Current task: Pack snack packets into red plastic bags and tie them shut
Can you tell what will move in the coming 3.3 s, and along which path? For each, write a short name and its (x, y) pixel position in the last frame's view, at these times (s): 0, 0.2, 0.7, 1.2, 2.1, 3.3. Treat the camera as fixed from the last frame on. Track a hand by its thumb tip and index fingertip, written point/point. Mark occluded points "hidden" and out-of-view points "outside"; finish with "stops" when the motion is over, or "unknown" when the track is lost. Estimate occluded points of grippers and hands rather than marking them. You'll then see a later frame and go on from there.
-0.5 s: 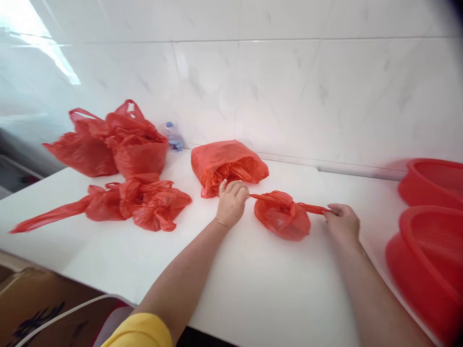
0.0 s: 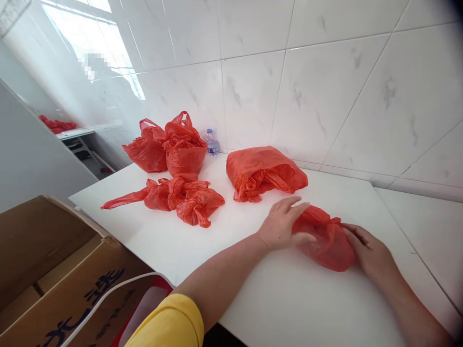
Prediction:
small red plastic bag: (326, 241) (319, 251) (283, 222) (183, 180) (180, 186) (180, 186)
left hand: (316, 241)/(310, 206) (322, 261)/(322, 217) (270, 212)/(279, 208) (187, 177)/(180, 171) (259, 188)/(257, 171) (253, 183)/(256, 172)
right hand: (342, 231)/(337, 227) (325, 239)/(319, 231) (332, 231)/(330, 228) (329, 233)/(324, 229) (275, 206)/(278, 188) (377, 230)/(369, 230)

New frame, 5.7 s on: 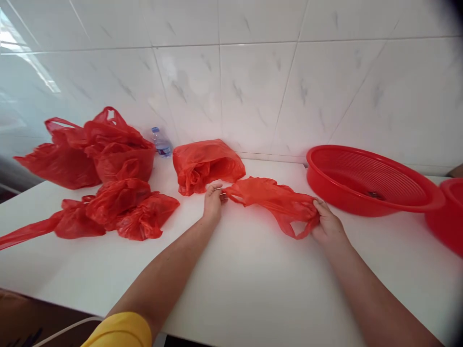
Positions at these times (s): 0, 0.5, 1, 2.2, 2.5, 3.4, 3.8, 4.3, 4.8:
small red plastic bag: (271, 200) (275, 202) (276, 205) (278, 199) (280, 209) (277, 212) (279, 209) (269, 229) (264, 214)
left hand: (220, 192)/(221, 185) (243, 207)/(249, 196) (234, 191)/(236, 196) (245, 203)/(247, 209) (245, 193)/(245, 200) (236, 183)/(238, 187) (283, 237)/(293, 245) (247, 240)/(262, 218) (277, 254)/(275, 242)
right hand: (311, 199)/(313, 200) (301, 203)/(301, 204) (317, 202)/(316, 200) (293, 215)/(288, 208) unknown

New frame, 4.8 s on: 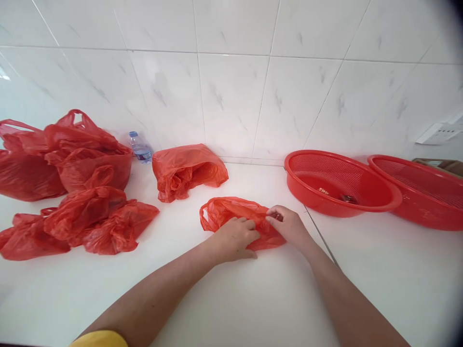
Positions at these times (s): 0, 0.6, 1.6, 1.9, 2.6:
small red plastic bag: (245, 218) (243, 207) (237, 198) stops
red plastic colander basket: (339, 184) (339, 184) (349, 199) (385, 231) (420, 260)
left hand: (256, 256)/(255, 244) (246, 239)/(244, 238) (244, 228)/(249, 224) stops
right hand: (269, 219)/(266, 218) (286, 200)/(287, 190) (333, 236)/(326, 229) (350, 271)/(335, 253) (336, 295)/(340, 276)

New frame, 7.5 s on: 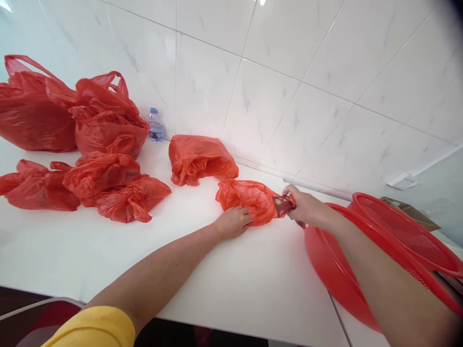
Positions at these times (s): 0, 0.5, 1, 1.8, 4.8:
left hand: (247, 225)/(249, 225) (248, 225)/(250, 224) (238, 200)/(242, 194) (233, 206)/(238, 198) (235, 204)/(239, 198)

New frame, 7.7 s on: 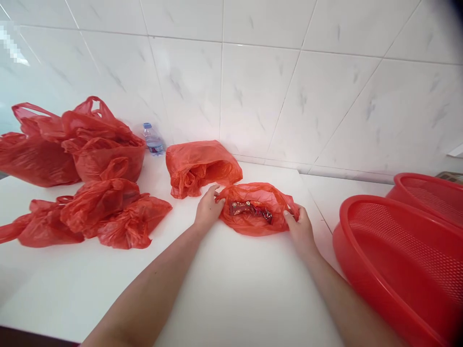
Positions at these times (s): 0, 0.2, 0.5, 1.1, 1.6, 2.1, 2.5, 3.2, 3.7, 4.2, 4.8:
small red plastic bag: (255, 209) (258, 212) (256, 213) (259, 215) (252, 209) (266, 210) (272, 209) (270, 253) (262, 251) (266, 246) (264, 245)
left hand: (223, 199)/(219, 186) (216, 191)/(212, 183) (217, 189)/(213, 187) (226, 197)/(221, 189) (217, 195)/(207, 180) (238, 209)/(251, 202) (244, 190)/(254, 181) (272, 202)/(294, 189) (262, 200)/(285, 201) (259, 204)/(267, 214) (251, 201)/(256, 209)
right hand: (286, 210)/(290, 204) (298, 206)/(293, 209) (292, 207)/(289, 213) (284, 211)/(284, 215) (297, 209)/(298, 216) (313, 199)/(311, 202) (329, 170)/(327, 174) (262, 229)/(257, 218) (266, 200)/(264, 212) (291, 185)/(263, 190) (267, 208)/(265, 192)

